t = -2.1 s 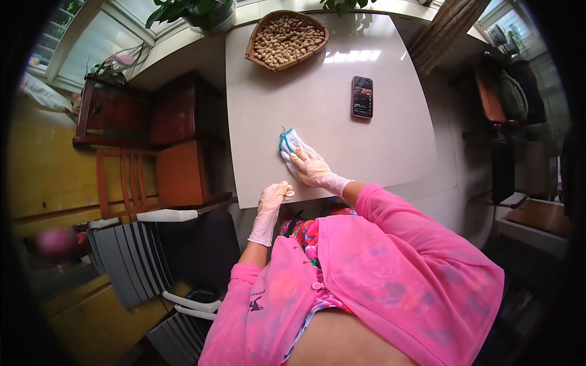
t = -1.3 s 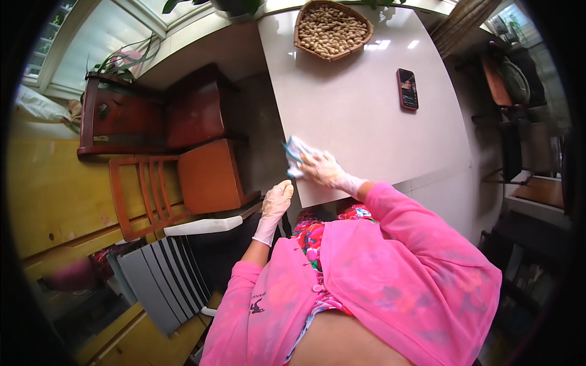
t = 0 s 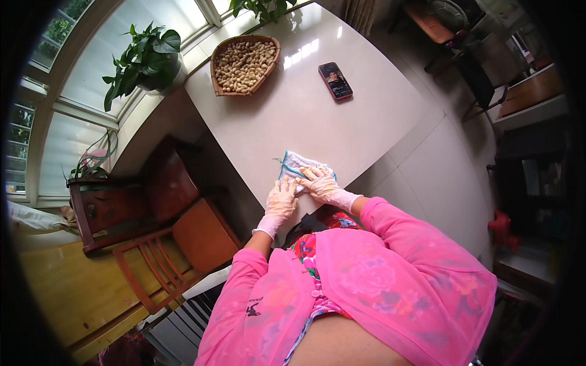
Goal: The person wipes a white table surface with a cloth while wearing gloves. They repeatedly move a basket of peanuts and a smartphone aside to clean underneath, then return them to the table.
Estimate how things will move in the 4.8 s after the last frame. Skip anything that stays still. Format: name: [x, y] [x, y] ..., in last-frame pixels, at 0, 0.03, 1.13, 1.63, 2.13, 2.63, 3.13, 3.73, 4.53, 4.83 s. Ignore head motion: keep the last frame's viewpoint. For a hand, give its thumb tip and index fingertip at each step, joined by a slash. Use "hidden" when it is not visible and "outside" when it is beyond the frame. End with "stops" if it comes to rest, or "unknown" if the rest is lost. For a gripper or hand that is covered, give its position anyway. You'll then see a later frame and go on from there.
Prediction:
white cloth with teal trim: [302, 170] [301, 170] [368, 90] [385, 90] [306, 170] [291, 146] [289, 90] [269, 152] [277, 167] [261, 144]
left hand: [294, 201]/[292, 181] [294, 202]/[292, 182] [372, 148]/[373, 130] [362, 162]/[361, 148] [300, 196]/[294, 180] [288, 202]/[281, 187] [277, 196]/[270, 188] [247, 178]/[247, 172] [226, 120]/[224, 117] [231, 94]/[234, 99]
right hand: [305, 191]/[297, 181] [305, 190]/[297, 180] [373, 100]/[366, 91] [396, 111]/[386, 95] [318, 196]/[306, 185] [301, 160]/[295, 144] [280, 105]/[284, 91] [271, 172]/[266, 163] [279, 189]/[273, 177] [257, 162]/[255, 149]

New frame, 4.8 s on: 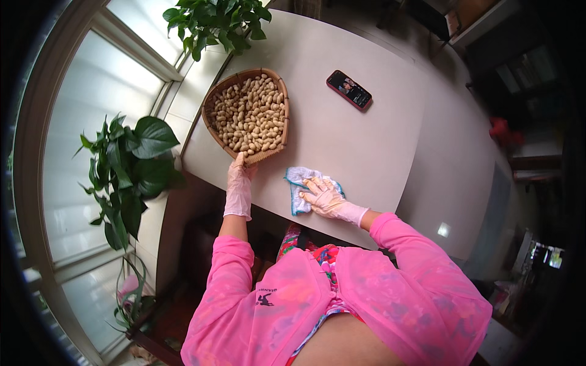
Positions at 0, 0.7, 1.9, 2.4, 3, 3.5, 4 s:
white cloth with teal trim: [309, 188] [271, 91] [266, 92] [356, 140] [361, 146] stops
wicker basket of peanuts: [247, 115] [244, 180] [224, 148] [250, 92] stops
left hand: [241, 152]/[244, 153] [245, 237]/[242, 221] [229, 212]/[228, 192] [241, 135]/[240, 125] [240, 123]/[239, 120] [242, 165]/[232, 158] [258, 174]/[244, 156]
right hand: [312, 206]/[302, 195] [289, 107]/[288, 92] [279, 118]/[276, 106] [357, 170]/[360, 154] [353, 107]/[380, 86] [344, 107]/[369, 81] [335, 105]/[365, 89]

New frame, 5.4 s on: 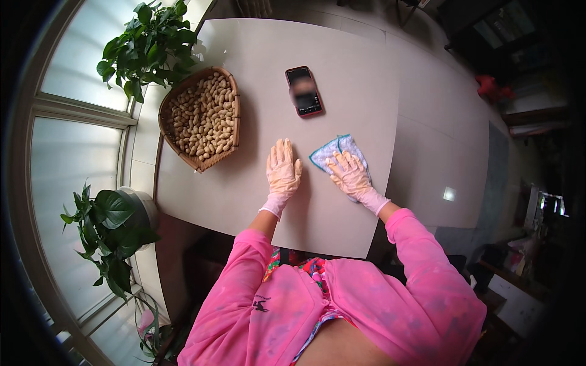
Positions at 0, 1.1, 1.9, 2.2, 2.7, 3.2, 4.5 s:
white cloth with teal trim: [338, 156] [385, 103] [302, 162] [262, 184] [267, 196] [274, 204] [270, 207]
left hand: [298, 162]/[286, 141] [301, 164]/[287, 143] [279, 166]/[269, 147] [250, 196]/[240, 181] [255, 176]/[240, 163] [257, 193]/[251, 195] [246, 184]/[239, 175]
right hand: [333, 177]/[329, 159] [373, 110]/[382, 96] [291, 170]/[291, 148] [262, 204]/[252, 194] [291, 194]/[303, 184] [298, 184]/[298, 180] [308, 169]/[309, 167]

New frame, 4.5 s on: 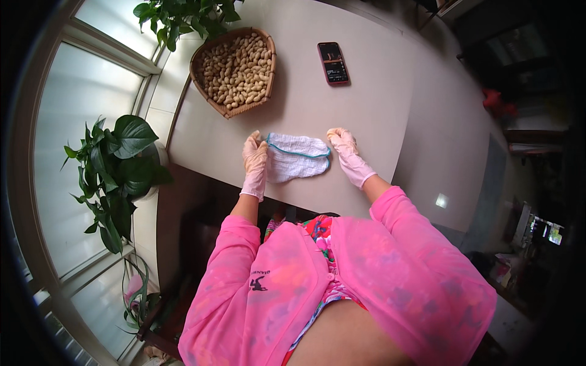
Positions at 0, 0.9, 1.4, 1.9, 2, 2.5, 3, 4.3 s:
white cloth with teal trim: [297, 156] [299, 146] [282, 132] [199, 120] [195, 131] [264, 152] [342, 157] [382, 81]
left hand: [265, 142]/[259, 133] [295, 149]/[293, 128] [282, 156]/[277, 135] [202, 138]/[187, 128] [204, 148]/[187, 141] [286, 177]/[268, 157] [332, 167]/[333, 147] [329, 121]/[306, 104]
right hand: [327, 135]/[327, 134] [310, 149]/[307, 137] [289, 158]/[284, 141] [205, 143]/[199, 131] [207, 152]/[199, 143] [286, 173]/[278, 164] [341, 169]/[345, 149] [367, 79]/[372, 65]

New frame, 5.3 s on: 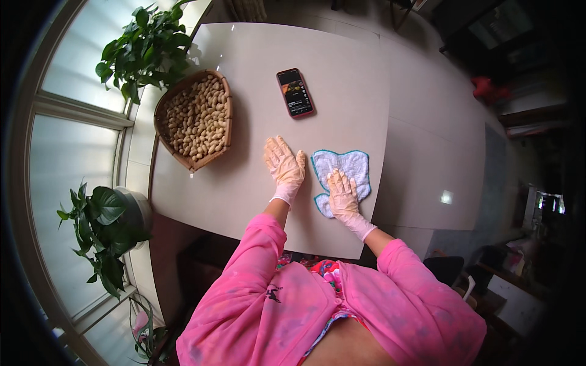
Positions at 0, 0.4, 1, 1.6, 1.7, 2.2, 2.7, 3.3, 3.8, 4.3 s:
white cloth with teal trim: [341, 178] [300, 161] [294, 203] [337, 203] [333, 204] [232, 201] [208, 187] [270, 182] [338, 208] [324, 200]
left hand: [299, 153]/[277, 139] [257, 193]/[241, 177] [271, 227]/[273, 211] [318, 224]/[318, 220] [310, 225]/[310, 220] [210, 209]/[208, 200] [204, 200]/[187, 183] [261, 205]/[255, 181] [316, 222]/[319, 207] [235, 183]/[240, 179]
right hand: [333, 189]/[331, 173] [281, 173]/[274, 155] [296, 227]/[284, 219] [339, 220]/[332, 208] [336, 221]/[330, 209] [253, 217]/[241, 206] [214, 189]/[204, 177] [287, 191]/[277, 178] [349, 218]/[348, 204] [309, 215]/[314, 192]

